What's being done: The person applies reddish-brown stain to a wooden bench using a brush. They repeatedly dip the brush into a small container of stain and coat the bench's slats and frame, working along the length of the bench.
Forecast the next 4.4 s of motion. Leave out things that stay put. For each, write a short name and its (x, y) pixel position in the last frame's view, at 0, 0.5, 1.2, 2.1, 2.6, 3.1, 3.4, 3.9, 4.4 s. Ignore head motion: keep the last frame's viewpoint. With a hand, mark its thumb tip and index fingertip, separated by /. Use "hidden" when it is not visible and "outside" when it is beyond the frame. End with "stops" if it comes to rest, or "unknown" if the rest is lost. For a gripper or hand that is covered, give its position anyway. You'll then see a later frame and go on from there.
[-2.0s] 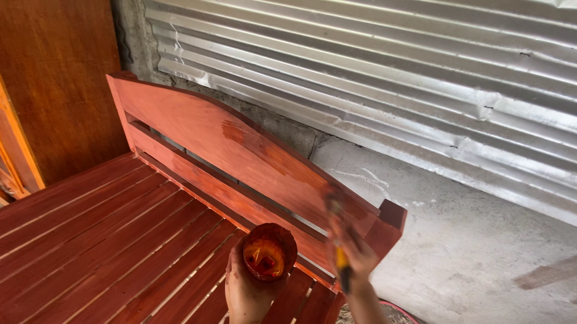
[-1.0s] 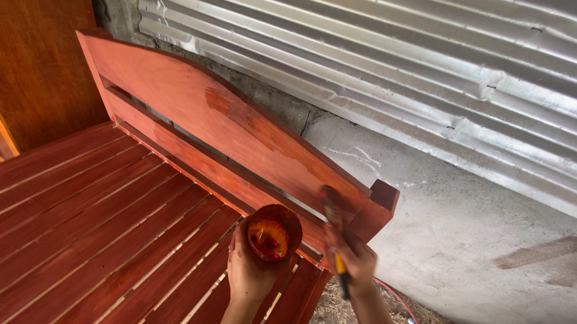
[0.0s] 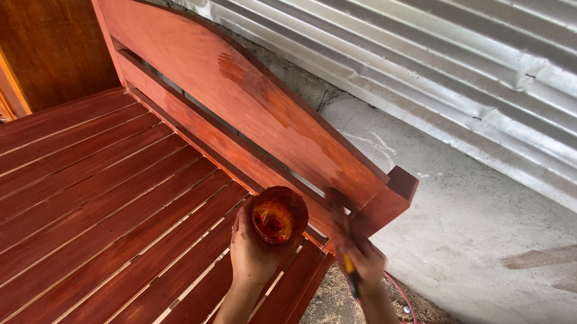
small cup of stain: (279, 216) (264, 215) (206, 205) (175, 183) (234, 206) (274, 234) (270, 223) (269, 205) (211, 210)
yellow-handled brush wrapped in cloth: (343, 241) (356, 230) (266, 140) (221, 104) (350, 221) (284, 241) (300, 234) (348, 229) (259, 157)
left hand: (298, 235)/(260, 197) (280, 234)/(243, 195) (224, 220)/(181, 188) (196, 199)/(140, 165) (252, 222)/(214, 186) (294, 254)/(257, 210) (291, 245)/(247, 203) (285, 224)/(247, 190) (232, 224)/(186, 199)
right hand: (338, 244)/(340, 235) (346, 232)/(352, 221) (262, 138)/(261, 124) (217, 105)/(212, 86) (342, 223)/(355, 203) (280, 259)/(275, 233) (284, 247)/(281, 218) (343, 232)/(350, 220) (253, 154)/(253, 143)

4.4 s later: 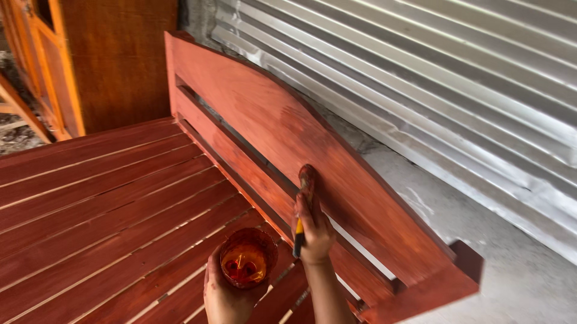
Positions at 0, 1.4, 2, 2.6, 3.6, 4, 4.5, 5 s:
small cup of stain: (248, 258) (229, 241) (245, 253) (261, 259) (294, 265) (260, 262) (278, 258) (295, 260)
yellow-handled brush wrapped in cloth: (303, 209) (253, 164) (332, 253) (336, 250) (402, 299) (309, 207) (410, 304) (350, 262)
left hand: (267, 276)/(225, 243) (249, 256)/(202, 224) (266, 273)/(224, 237) (279, 281)/(237, 241) (317, 287)/(276, 242) (279, 283)/(236, 242) (296, 281)/(258, 237) (319, 284)/(275, 238)
right hand: (296, 204)/(299, 195) (251, 166)/(249, 155) (331, 258)/(324, 246) (336, 254)/(329, 242) (394, 297)/(398, 289) (302, 207)/(301, 194) (402, 300)/(410, 291) (351, 263)/(347, 256)

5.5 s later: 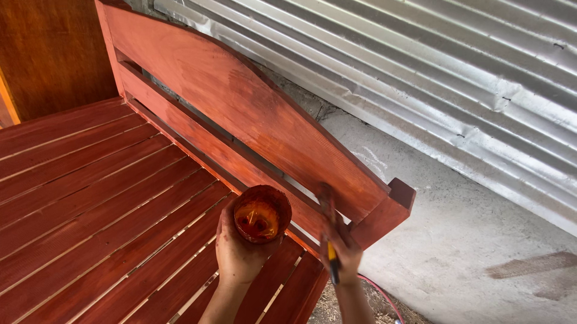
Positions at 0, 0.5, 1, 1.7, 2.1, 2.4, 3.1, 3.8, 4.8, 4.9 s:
small cup of stain: (261, 215) (261, 212) (258, 204) (188, 196) (186, 189) (193, 186) (166, 185) (161, 180) (140, 180) (144, 177)
yellow-handled brush wrapped in cloth: (330, 232) (338, 210) (374, 233) (232, 107) (282, 154) (300, 181) (254, 153) (195, 123) (211, 117) (246, 141)
left hand: (282, 230)/(244, 198) (282, 230)/(241, 195) (277, 223)/(238, 189) (211, 212)/(161, 184) (207, 202)/(158, 176) (216, 200)/(168, 172) (188, 198)/(134, 177) (184, 193)/(130, 168) (166, 190)/(107, 169) (169, 190)/(112, 169)
right hand: (328, 229)/(326, 221) (330, 209)/(335, 200) (367, 227)/(376, 219) (227, 110)/(222, 89) (279, 152)/(276, 140) (297, 177)/(298, 165) (253, 145)/(251, 132) (194, 120)/(186, 104) (217, 111)/(207, 96) (245, 141)/(246, 121)

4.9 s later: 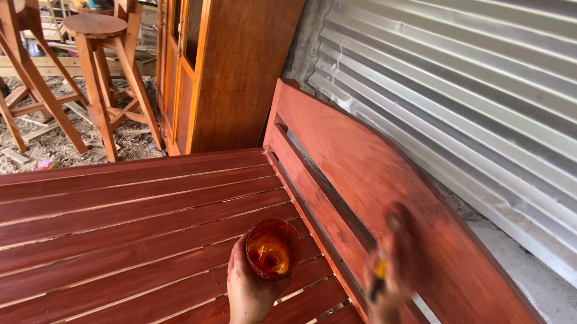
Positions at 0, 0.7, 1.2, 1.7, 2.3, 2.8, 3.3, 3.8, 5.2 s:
small cup of stain: (272, 248) (289, 235) (290, 228) (315, 243) (317, 240) (350, 280) outside outside outside
yellow-handled brush wrapped in cloth: (388, 250) (389, 194) (341, 140) (407, 180) (365, 167) (464, 286) outside outside outside
left hand: (289, 269)/(251, 231) (306, 255)/(269, 216) (308, 251)/(269, 204) (331, 270)/(292, 219) (333, 270)/(294, 214) (370, 311)/(331, 251) outside/(366, 318) outside outside
right hand: (384, 247)/(396, 230) (382, 189)/(392, 169) (334, 149)/(342, 116) (398, 199)/(400, 167) (364, 174)/(359, 151) (461, 287)/(470, 261) outside outside outside

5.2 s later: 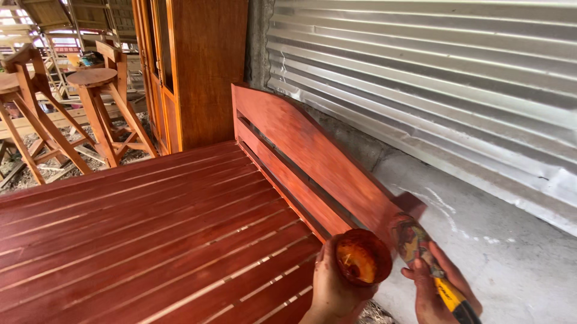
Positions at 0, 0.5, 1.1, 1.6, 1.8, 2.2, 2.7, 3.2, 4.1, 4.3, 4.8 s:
small cup of stain: (362, 258) (502, 284) (467, 212) (393, 160) (359, 143) (310, 123) (266, 109) (224, 106) (158, 112) (152, 119) (144, 128)
yellow-handled brush wrapped in cloth: (431, 268) (558, 299) (505, 211) (400, 156) (377, 132) (328, 106) (276, 91) (228, 87) (136, 94) (131, 100) (100, 121)
left hand: (377, 285)/(345, 237) (519, 316)/(466, 260) (481, 234)/(441, 206) (401, 168)/(374, 158) (367, 152)/(343, 140) (320, 132)/(297, 123) (273, 119)/(252, 113) (232, 113)/(212, 111) (156, 125)/(146, 130) (149, 135)/(140, 142) (127, 159)/(132, 166)
right hand: (420, 260)/(431, 246) (564, 296)/(566, 281) (512, 210)/(503, 197) (404, 153)/(395, 148) (379, 128)/(371, 123) (329, 103)/(324, 100) (273, 90)/(273, 86) (224, 87)/(222, 82) (135, 94)/(124, 90) (130, 99)/(118, 96) (99, 117)/(84, 119)

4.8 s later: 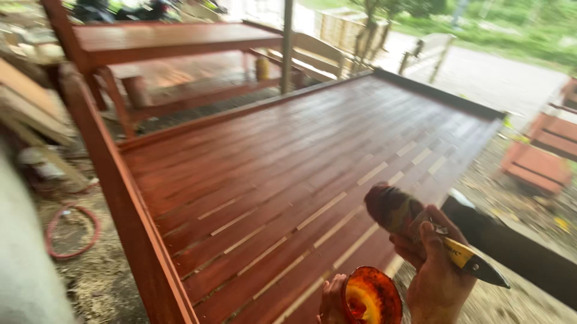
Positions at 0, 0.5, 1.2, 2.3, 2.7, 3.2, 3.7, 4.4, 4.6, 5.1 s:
small cup of stain: (372, 298) (309, 213) (280, 176) (267, 177) (269, 177) (258, 174) (258, 174) hidden hidden hidden
yellow-handled brush wrapped in cloth: (429, 234) (344, 174) (285, 164) (281, 174) (266, 163) (204, 168) (137, 265) (85, 164) (107, 244) (77, 191)
left hand: (391, 307)/(343, 258) (326, 239)/(283, 212) (281, 205)/(245, 196) (278, 198)/(242, 191) (267, 193)/(236, 191) (239, 232)/(200, 236) outside outside outside outside
right hand: (427, 224)/(433, 209) (336, 173)/(340, 160) (286, 167)/(276, 160) (283, 169)/(280, 171) (275, 155)/(263, 159) (208, 165)/(188, 162) (144, 281)/(110, 267) (75, 168)/(76, 154) (101, 243)/(95, 232) (75, 201)/(61, 183)

